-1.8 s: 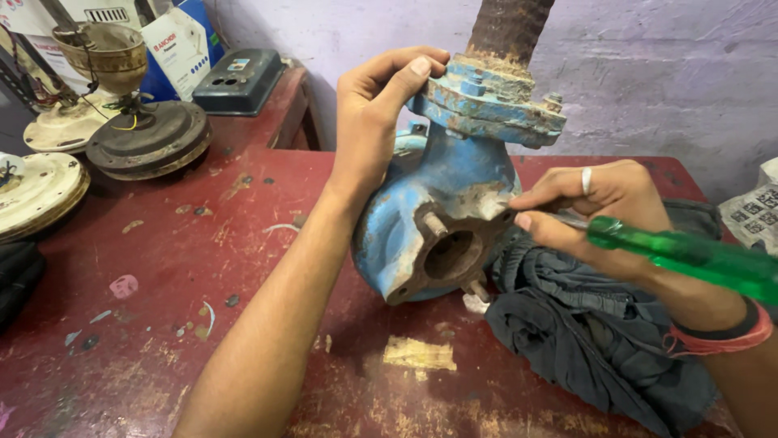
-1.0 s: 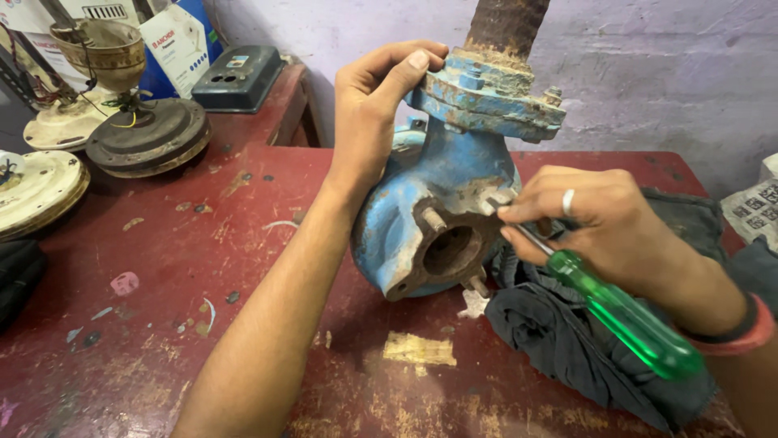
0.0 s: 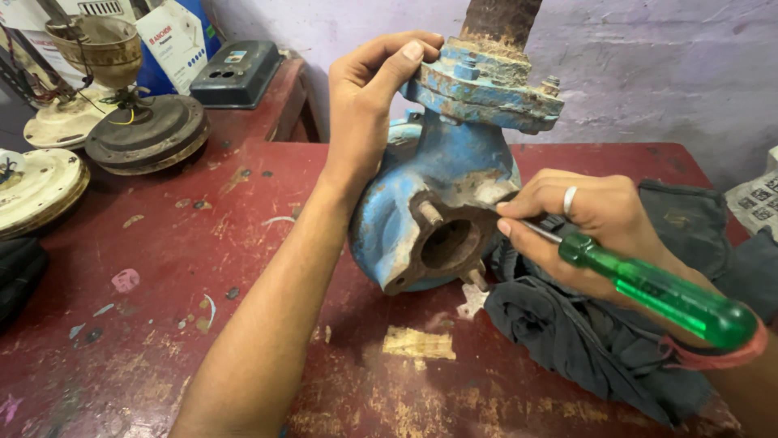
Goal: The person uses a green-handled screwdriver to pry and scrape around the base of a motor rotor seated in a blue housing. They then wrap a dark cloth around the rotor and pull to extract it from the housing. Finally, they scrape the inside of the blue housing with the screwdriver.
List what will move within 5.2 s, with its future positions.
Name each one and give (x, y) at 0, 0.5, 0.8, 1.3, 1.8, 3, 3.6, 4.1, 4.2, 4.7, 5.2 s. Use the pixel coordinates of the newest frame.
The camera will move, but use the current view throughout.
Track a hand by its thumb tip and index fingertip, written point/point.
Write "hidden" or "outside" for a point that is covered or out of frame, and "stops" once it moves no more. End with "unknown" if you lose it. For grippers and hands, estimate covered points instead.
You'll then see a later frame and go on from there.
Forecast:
green-handled screwdriver: (611, 266) (606, 253) (608, 256) (604, 249) (607, 242) (634, 225) (636, 234) (613, 251) (602, 256) (613, 241) (618, 236)
right hand: (504, 225)/(506, 215) (503, 216)/(503, 209) (501, 216)/(502, 207) (504, 213)/(504, 206) (505, 213)/(502, 206) (519, 223)/(515, 214) (516, 225)/(515, 215) (498, 236)/(498, 229) (497, 242)/(494, 233) (500, 217)/(501, 212) (503, 218)/(502, 214)

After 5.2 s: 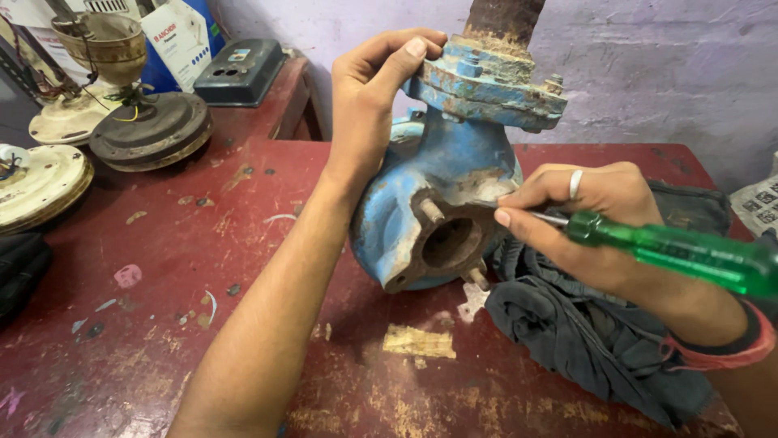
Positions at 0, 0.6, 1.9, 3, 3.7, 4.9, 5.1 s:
green-handled screwdriver: (617, 236) (600, 229) (618, 244) (602, 251) (615, 234) (621, 223) (652, 206)
right hand: (502, 217)/(502, 213) (503, 201)/(503, 194) (525, 223)/(501, 208) (521, 237)/(510, 213) (539, 220)/(514, 207) (562, 213)/(549, 204) (572, 206)/(552, 204)

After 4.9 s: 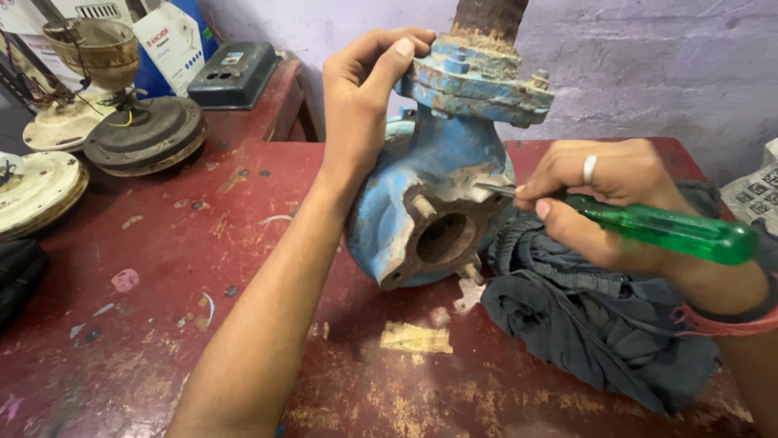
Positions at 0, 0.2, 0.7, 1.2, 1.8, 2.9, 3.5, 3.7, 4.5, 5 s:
green-handled screwdriver: (610, 217) (641, 199) (610, 211) (609, 230) (610, 220) (636, 202) (634, 193) (642, 198) (638, 194) (619, 206)
right hand: (552, 208)/(539, 199) (563, 201)/(543, 200) (536, 209)/(534, 202) (542, 224)/(535, 205) (545, 213)/(542, 202) (559, 203)/(556, 197) (567, 199)/(562, 196) (558, 205)/(552, 200) (551, 210)/(545, 203) (557, 215)/(554, 207)

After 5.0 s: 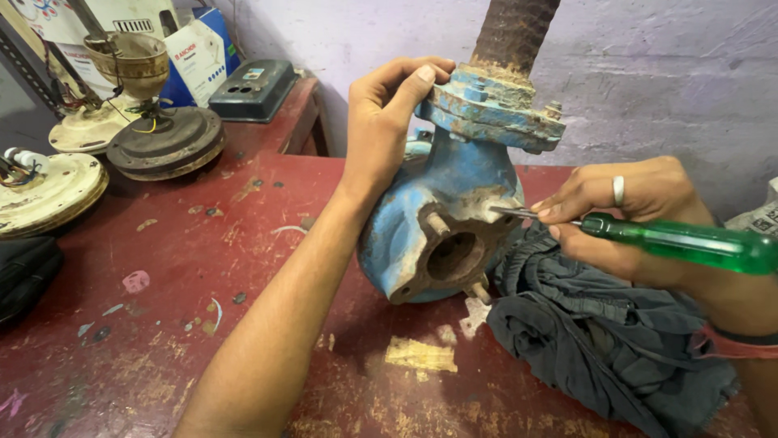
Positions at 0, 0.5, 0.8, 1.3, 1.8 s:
green-handled screwdriver: (630, 234) (653, 182) (618, 169) (637, 153) (635, 158)
right hand: (568, 239)/(566, 232) (590, 193)/(582, 197) (574, 175)/(566, 188) (573, 168)/(575, 186) (574, 170)/(575, 187)

